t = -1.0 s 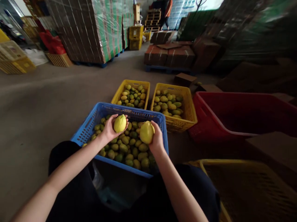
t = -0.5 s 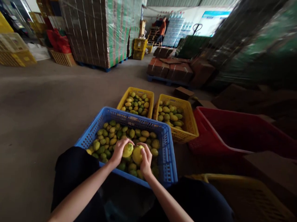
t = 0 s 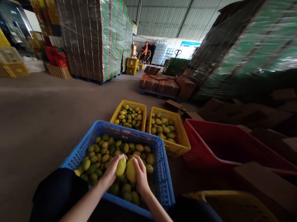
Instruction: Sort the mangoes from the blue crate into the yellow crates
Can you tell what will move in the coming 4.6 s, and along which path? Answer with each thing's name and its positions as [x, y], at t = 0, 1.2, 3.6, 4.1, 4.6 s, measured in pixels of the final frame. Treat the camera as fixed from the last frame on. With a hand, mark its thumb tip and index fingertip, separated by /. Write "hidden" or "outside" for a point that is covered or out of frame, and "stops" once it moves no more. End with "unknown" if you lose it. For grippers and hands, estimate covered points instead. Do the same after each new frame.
small yellow-green mango: [121, 166] [120, 147] [112, 147] [112, 146] [120, 159]
large yellow-green mango: [131, 170] [140, 167] hidden [140, 158] [133, 162]
left hand: [123, 154]/[125, 158] [122, 138]/[124, 141] [110, 138]/[112, 138] [110, 137]/[113, 138] [115, 149]/[122, 154]
right hand: [134, 159]/[131, 158] [143, 155]/[140, 159] unknown

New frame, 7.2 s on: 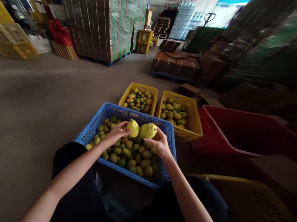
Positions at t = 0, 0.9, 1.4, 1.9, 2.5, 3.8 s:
large yellow-green mango: [148, 131] [138, 132] [142, 135] [144, 133] [146, 132] [148, 136]
left hand: [133, 133]/[131, 125] [130, 126]/[132, 123] [128, 124]/[132, 125] [132, 135]/[129, 125] [134, 138]/[133, 126] [124, 124]/[131, 124]
right hand: [143, 139]/[149, 125] [145, 134]/[141, 130] [147, 133]/[142, 131] [139, 138]/[147, 128] [142, 137]/[149, 128] [151, 130]/[144, 130]

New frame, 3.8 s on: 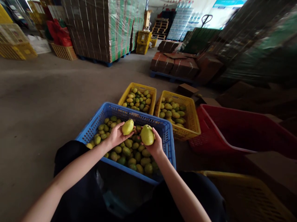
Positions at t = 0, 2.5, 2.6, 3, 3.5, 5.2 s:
large yellow-green mango: [147, 135] [176, 117] stops
small yellow-green mango: hidden hidden hidden hidden [127, 130] [140, 129]
left hand: [125, 123]/[131, 123] [113, 153]/[112, 149] [114, 156]/[114, 153] unknown
right hand: [151, 128]/[144, 129] [154, 129]/[152, 127] [155, 131]/[153, 128] [157, 129]/[157, 127] [155, 128]/[156, 128] [160, 123]/[160, 121]

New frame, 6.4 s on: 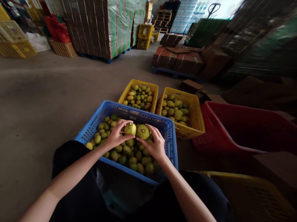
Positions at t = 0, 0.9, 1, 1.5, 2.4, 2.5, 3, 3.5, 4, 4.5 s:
small yellow-green mango: [130, 129] [124, 131] [124, 132] [122, 130] [118, 129] [118, 129] [123, 130] [129, 126] [129, 128] [129, 125]
left hand: [134, 136]/[133, 123] [124, 125]/[128, 128] [125, 125]/[128, 128] [122, 123]/[126, 125] [118, 122]/[121, 122] [119, 122]/[122, 122] [121, 126]/[128, 127] [133, 131]/[128, 122] [132, 134]/[132, 123] [125, 123]/[126, 123]
right hand: [138, 138]/[144, 124] [141, 130]/[143, 127] [142, 130]/[143, 127] [145, 128]/[143, 127] [145, 128]/[143, 128] [145, 128]/[143, 128] [147, 129]/[139, 131] [142, 131]/[149, 124] [138, 136]/[145, 124] [148, 130]/[144, 127]

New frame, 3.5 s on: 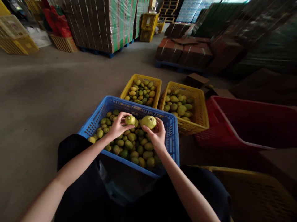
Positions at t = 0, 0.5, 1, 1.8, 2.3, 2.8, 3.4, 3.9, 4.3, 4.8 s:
small yellow-green mango: [130, 120] [131, 122] [131, 120] [132, 121] [132, 118] [132, 123] [131, 123] [131, 122] [134, 126] [133, 129]
large pale yellow mango: [148, 122] [144, 124] [144, 122] [144, 123] [144, 122] [143, 130] [143, 127] [145, 127] stops
left hand: [134, 126]/[129, 117] [133, 129]/[133, 117] [127, 118]/[128, 118] [129, 121]/[129, 119] [128, 120]/[130, 117] [131, 124]/[131, 120] [128, 121]/[132, 122] [134, 126]/[132, 120] [134, 131]/[134, 120] [135, 127]/[135, 125]
right hand: [144, 126]/[151, 119] [140, 131]/[146, 119] [149, 124]/[146, 121] [148, 125]/[144, 121] [150, 125]/[147, 120] [146, 130]/[142, 124] [148, 122]/[142, 122] [143, 126]/[143, 124] [142, 131]/[151, 122] [145, 125]/[147, 123]

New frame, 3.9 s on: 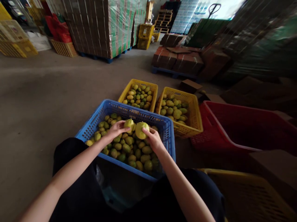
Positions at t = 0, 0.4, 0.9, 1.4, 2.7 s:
small yellow-green mango: [129, 125] [132, 128] [130, 132] [125, 133] hidden
large pale yellow mango: [142, 130] [144, 129] [143, 131] [149, 130] [152, 136]
left hand: [131, 129]/[129, 123] [132, 133]/[132, 123] [133, 130]/[132, 128] [128, 126]/[132, 130] [113, 138]/[113, 132]
right hand: [141, 129]/[140, 127] [140, 134]/[148, 125] [143, 128]/[144, 126] [152, 124]/[147, 126] [157, 125]/[153, 128]

